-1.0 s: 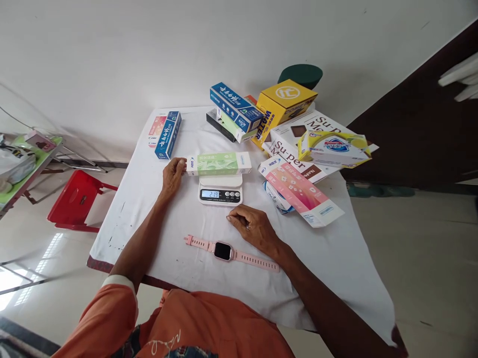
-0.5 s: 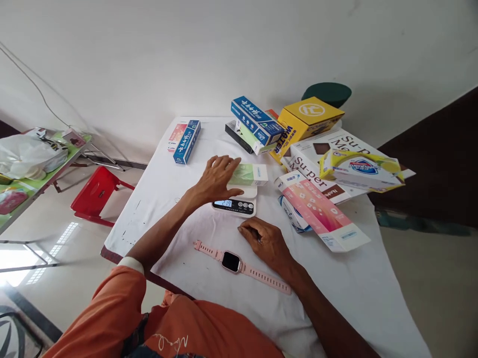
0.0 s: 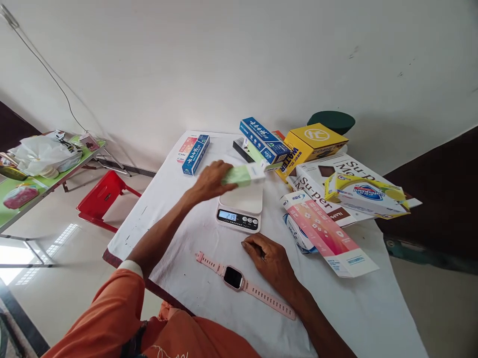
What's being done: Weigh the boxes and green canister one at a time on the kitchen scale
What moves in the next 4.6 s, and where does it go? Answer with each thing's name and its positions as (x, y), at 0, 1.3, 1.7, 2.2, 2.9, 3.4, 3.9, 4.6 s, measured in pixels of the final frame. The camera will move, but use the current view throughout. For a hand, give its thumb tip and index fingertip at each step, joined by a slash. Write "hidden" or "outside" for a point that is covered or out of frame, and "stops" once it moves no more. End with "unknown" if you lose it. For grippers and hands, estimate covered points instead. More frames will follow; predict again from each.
light green toothpaste box: (238, 176) (190, 139) (186, 143) stops
pink toothpaste box: (326, 232) (326, 232) (326, 232) (320, 223) (245, 170) (244, 181) stops
left hand: (232, 184)/(230, 170) (199, 142)/(181, 136) (277, 170)/(277, 142) (335, 245)/(364, 248) (259, 186)/(272, 160) (257, 193)/(264, 175) (220, 164)/(220, 156) (198, 174)/(199, 173)
right hand: (245, 241)/(246, 249) (248, 237)/(248, 246) (246, 237)/(248, 245) (248, 240)/(242, 238) (247, 242)/(246, 249) stops

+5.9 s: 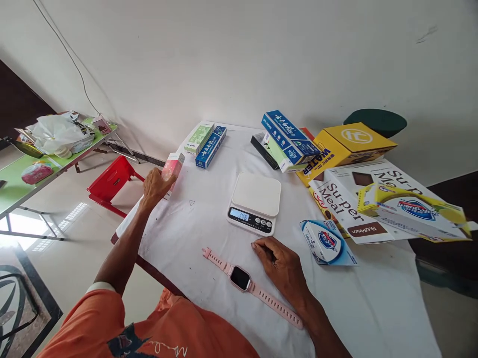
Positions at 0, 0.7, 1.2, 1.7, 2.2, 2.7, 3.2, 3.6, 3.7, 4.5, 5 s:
blue and white soap box: (328, 243) (328, 243) (339, 245) (284, 200) (261, 186) (259, 184) (259, 184) (259, 184) (259, 184) (182, 164) (186, 156)
left hand: (174, 176)/(164, 176) (223, 160)/(213, 145) (340, 265)/(332, 226) (287, 222)/(285, 189) (270, 199)/(259, 172) (216, 174)/(214, 180) (217, 179)/(215, 183) (240, 176)/(231, 161) (264, 192)/(252, 155) (183, 181)/(190, 155) (193, 165)/(183, 149)
right hand: (255, 243)/(255, 250) (258, 240)/(258, 247) (256, 240)/(252, 233) (257, 241)/(253, 245) (258, 241)/(256, 249) stops

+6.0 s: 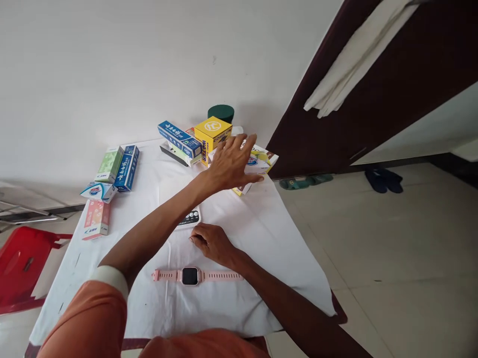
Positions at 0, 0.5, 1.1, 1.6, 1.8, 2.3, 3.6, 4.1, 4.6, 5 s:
yellow and white soap box: (252, 160) (222, 167) (174, 192) (171, 194) (171, 194) (171, 194) (88, 212) (68, 225) (79, 216) (79, 216)
left hand: (257, 178)/(254, 141) (226, 182)/(222, 160) (181, 205)/(175, 187) (150, 188)/(147, 177) (128, 196)/(136, 197) (126, 199)/(135, 202) (121, 212)/(114, 197) (100, 222)/(102, 206) (98, 218)/(104, 201) (171, 146)/(181, 124)

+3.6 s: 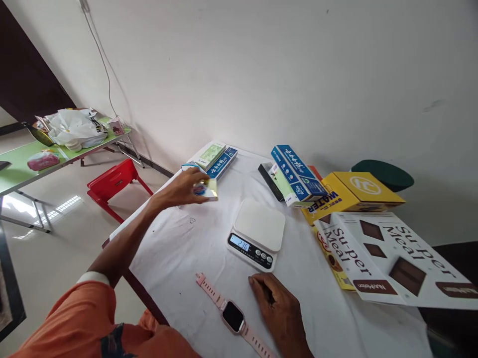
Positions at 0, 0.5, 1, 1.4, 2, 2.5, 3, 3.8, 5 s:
yellow and white soap box: (204, 188) (182, 186) (195, 185) stops
blue toothpaste box: (298, 173) (298, 173) (298, 173) (307, 173) (283, 169) (267, 214) (267, 218) (263, 216) (240, 169)
left hand: (213, 201)/(212, 182) (187, 192)/(193, 180) (188, 189)/(198, 178) (289, 168)/(321, 154) (272, 169)/(284, 161) (258, 219)/(263, 205) (259, 223)/(266, 199) (218, 203)/(211, 215) (247, 171)/(243, 160)

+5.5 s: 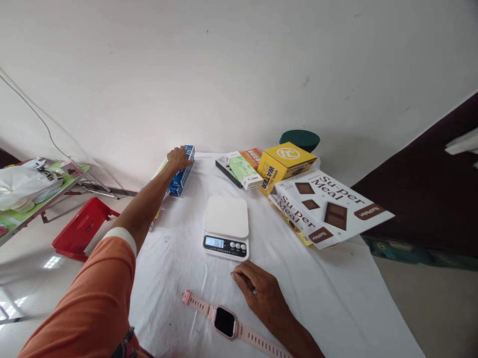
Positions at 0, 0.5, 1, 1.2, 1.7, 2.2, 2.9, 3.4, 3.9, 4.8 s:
light green toothpaste box: (243, 170) (243, 170) (245, 164) (242, 163) (233, 162) (223, 187) (229, 212) (227, 211) (227, 211) (196, 205)
left hand: (191, 162)/(183, 153) (192, 165)/(179, 155) (265, 181)/(250, 160) (266, 180)/(255, 167) (239, 180)/(227, 163) (210, 202)/(212, 183) (213, 223)/(220, 202) (177, 205)/(181, 210) (181, 208)/(183, 212) (202, 217)/(195, 207)

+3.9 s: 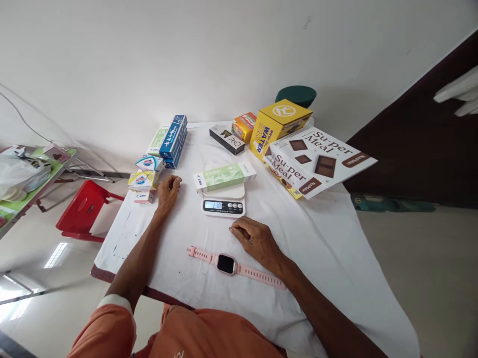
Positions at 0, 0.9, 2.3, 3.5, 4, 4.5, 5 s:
light green toothpaste box: (224, 176) (194, 172) (165, 190) stops
white Super Meal box: (318, 162) (318, 162) (318, 162) (236, 153) (228, 160) stops
left hand: (180, 178)/(181, 182) (201, 182)/(193, 174) (346, 182)/(311, 134) (219, 179)/(198, 168) (211, 182)/(196, 173) (200, 187)/(195, 178) (191, 185)/(193, 183)
right hand: (235, 227)/(235, 235) (233, 228)/(235, 236) (238, 229)/(242, 237) (246, 181)/(281, 147) (239, 182)/(260, 153) (263, 190)/(270, 184) (260, 194)/(258, 198)

